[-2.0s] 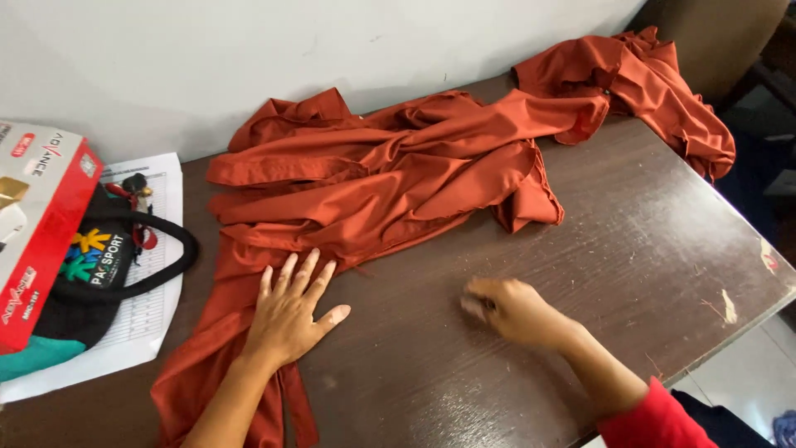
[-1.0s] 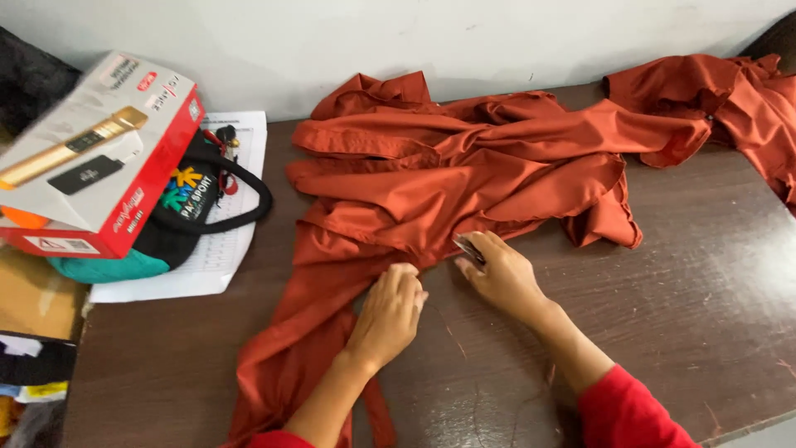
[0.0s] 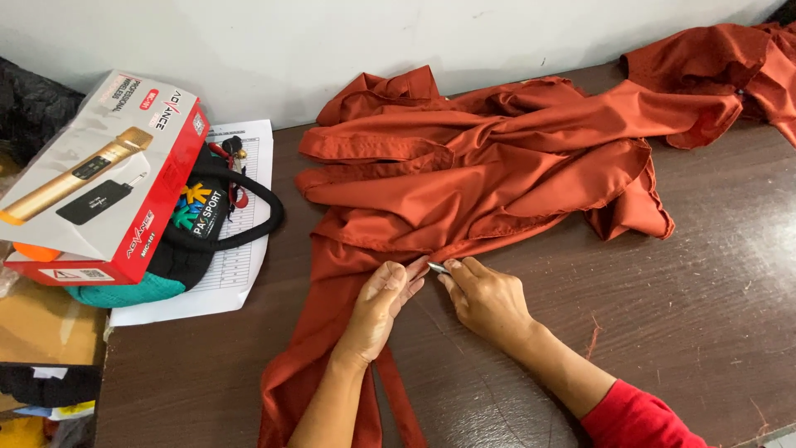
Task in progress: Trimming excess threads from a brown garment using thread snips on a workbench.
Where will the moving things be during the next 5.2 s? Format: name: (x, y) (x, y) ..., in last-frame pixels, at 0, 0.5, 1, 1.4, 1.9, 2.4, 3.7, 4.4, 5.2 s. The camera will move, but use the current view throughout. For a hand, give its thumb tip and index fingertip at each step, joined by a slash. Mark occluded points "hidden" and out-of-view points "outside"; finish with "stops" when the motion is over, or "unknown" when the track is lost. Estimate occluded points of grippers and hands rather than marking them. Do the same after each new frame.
rust-brown garment with strap: (442, 184) (440, 186) (432, 188) (432, 188) (432, 188) (432, 188) (307, 165) (423, 170) (473, 152)
metal thread snips: (442, 270) (516, 288) (614, 360) outside outside (572, 329) hidden hidden (504, 193)
loose rust-colored thread scraps: (593, 336) (593, 336) (592, 345) (675, 446) outside hidden hidden hidden hidden
left hand: (401, 271)/(400, 280) (429, 310)/(441, 301) (345, 323)/(354, 312) (306, 343)/(313, 317) (338, 369)/(323, 304) (323, 376)/(312, 313) outside (266, 264)/(269, 198) (295, 288)/(285, 271)
right hand: (445, 280)/(447, 265) (483, 306)/(484, 314) (614, 381)/(614, 344) outside outside (574, 334)/(557, 312) unknown

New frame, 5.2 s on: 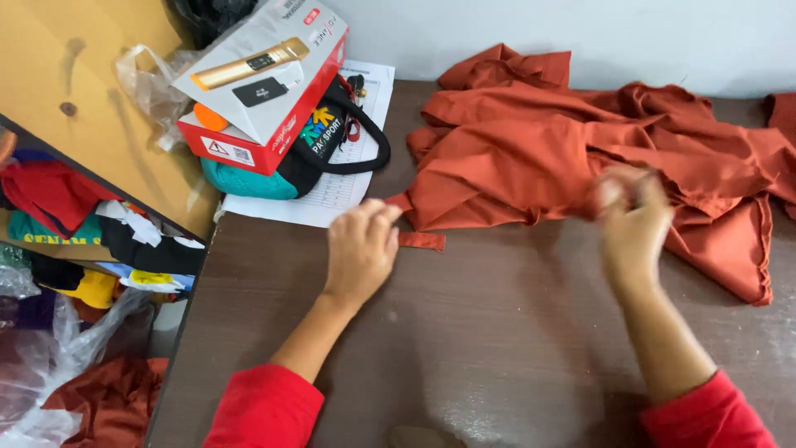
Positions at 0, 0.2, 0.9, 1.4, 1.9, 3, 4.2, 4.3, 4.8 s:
rust-brown garment with strap: (597, 149) (591, 156) (594, 158) (595, 157) (594, 158) (595, 158) (570, 152) stops
metal thread snips: (632, 194) (505, 251) (474, 318) (500, 318) (486, 325) (465, 270) (468, 247) (468, 246) (479, 245)
left hand: (394, 228)/(392, 209) (415, 246)/(418, 233) (444, 297)/(448, 296) (449, 296)/(442, 318) (457, 302)/(455, 315) (439, 256)/(436, 254) (442, 232)/(440, 229) stops
right hand: (609, 186)/(607, 180) (501, 247)/(497, 231) (479, 322)/(472, 300) (467, 312)/(462, 331) (466, 314)/(468, 307) (463, 284)/(470, 265) (468, 257)/(475, 246) (467, 256)/(475, 244) (473, 251)/(476, 242)

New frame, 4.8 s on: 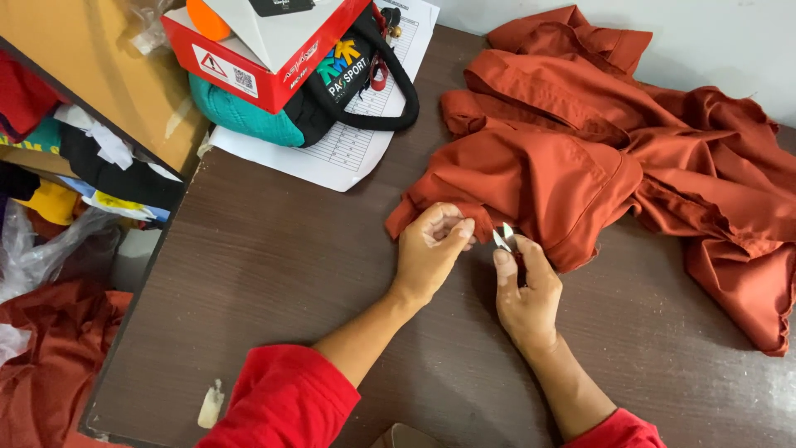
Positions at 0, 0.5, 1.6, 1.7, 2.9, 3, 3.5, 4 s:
rust-brown garment with strap: (624, 153) (629, 153) (646, 150) (649, 150) (657, 155) stops
metal thread snips: (506, 243) (473, 322) (499, 248) (497, 248) (530, 269) (523, 268) (530, 261) (496, 253)
left hand: (470, 224)/(468, 219) (468, 222)/(454, 205) (473, 228)/(478, 215) (475, 229)/(481, 215) (484, 232)/(487, 212) (483, 229)/(484, 217) (493, 238)/(494, 231) (478, 216)/(478, 211)
right hand: (499, 248)/(503, 238) (450, 319)/(453, 313) (489, 257)/(507, 249) (488, 257)/(504, 249) (502, 247)/(505, 241) (503, 246)/(497, 240) (498, 243)/(502, 231) (479, 265)/(489, 247)

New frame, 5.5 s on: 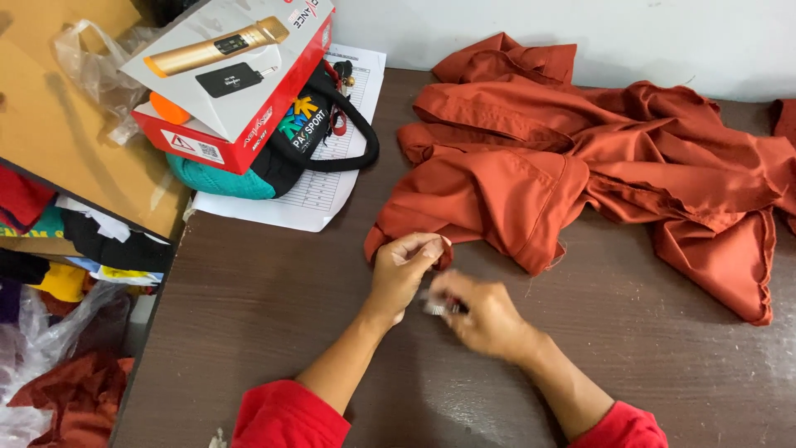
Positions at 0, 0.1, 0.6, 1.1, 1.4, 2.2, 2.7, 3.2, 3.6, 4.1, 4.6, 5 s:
rust-brown garment with strap: (593, 156) (594, 156) (591, 155) (592, 155) (596, 156) (601, 163) (594, 163) (594, 163) (606, 162) (613, 174) (616, 175) (602, 173)
metal thread snips: (443, 306) (441, 323) (468, 257) (481, 256) (458, 266) (451, 308) (449, 406) (514, 346) (559, 305) (608, 261) (543, 260) (501, 264)
left hand: (443, 243)/(447, 237) (439, 242)/(446, 238) (449, 244)/(449, 238) (447, 245)/(448, 237) (450, 248)/(452, 240) (427, 243)/(441, 232) (421, 245)/(440, 233) (438, 269)/(443, 238) (432, 268)/(445, 246) (367, 241)/(383, 228) (463, 246)/(475, 202) (357, 198)/(382, 203)
right hand: (440, 309)/(434, 292) (432, 326)/(438, 313) (458, 265)/(469, 254) (463, 261)/(474, 253) (458, 274)/(464, 258) (471, 318)/(442, 269) (459, 404)/(420, 371) (448, 391)/(415, 342) (433, 420)/(419, 423) (579, 262)/(570, 261) (524, 271)/(519, 267) (467, 272)/(468, 274)

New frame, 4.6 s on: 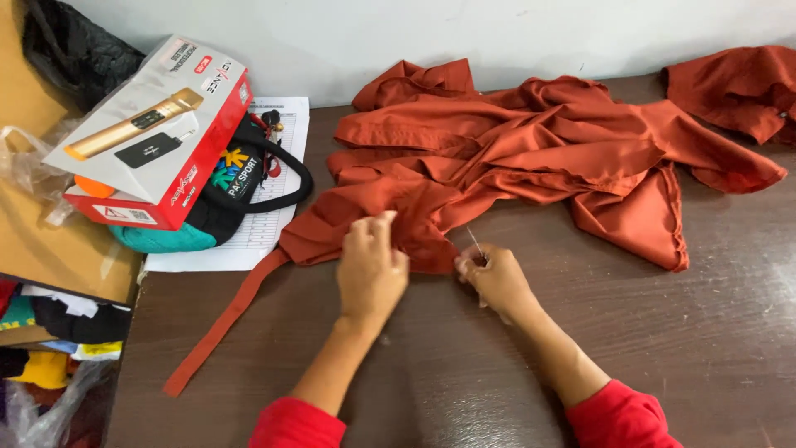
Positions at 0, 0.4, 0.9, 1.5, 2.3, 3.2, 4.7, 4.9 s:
rust-brown garment with strap: (510, 162) (490, 163) (472, 160) (455, 156) (454, 146) (445, 147) stops
metal thread snips: (478, 250) (433, 262) (423, 266) (401, 313) (417, 336) (408, 281) (407, 294) (405, 290)
left hand: (394, 252)/(393, 211) (290, 229)/(317, 228) (356, 271)/(357, 292) (364, 280)/(366, 306) (374, 285)/(378, 289) (377, 286)/(368, 304) (376, 286)/(377, 295) (377, 287)/(379, 293)
right hand: (462, 264)/(459, 261) (404, 276)/(407, 277) (389, 285)/(398, 295) (400, 316)/(392, 312) (409, 342)/(396, 333) (409, 288)/(411, 272) (411, 302)/(412, 286) (408, 298)/(410, 284)

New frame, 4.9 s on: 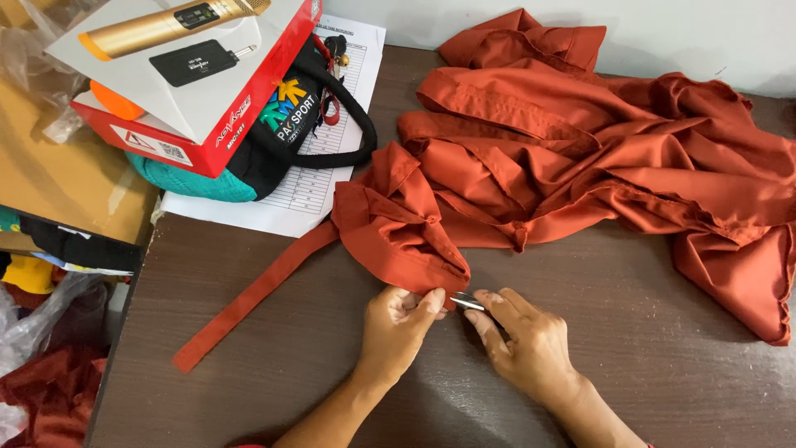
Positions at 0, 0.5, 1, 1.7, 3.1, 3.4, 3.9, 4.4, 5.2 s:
rust-brown garment with strap: (582, 149) (583, 152) (571, 155) (577, 154) (594, 157) (595, 155) (597, 156) (600, 156) (607, 159)
metal thread snips: (470, 302) (487, 310) (468, 335) (470, 306) (450, 387) (462, 331) (474, 313) (472, 308) (506, 341)
left hand: (442, 294)/(441, 300) (446, 295)/(402, 324) (439, 295)/(407, 320) (440, 298)/(415, 328) (433, 286)/(421, 328) (435, 287)/(433, 319) (434, 292)/(431, 309) (441, 296)/(441, 296) (434, 289)/(419, 317)
right hand: (472, 313)/(478, 297) (459, 310)/(458, 321) (462, 364)/(457, 340) (466, 318)/(469, 314) (454, 378)/(450, 370) (462, 329)/(455, 308) (468, 326)/(479, 316) (465, 321)/(477, 309) (472, 335)/(482, 363)

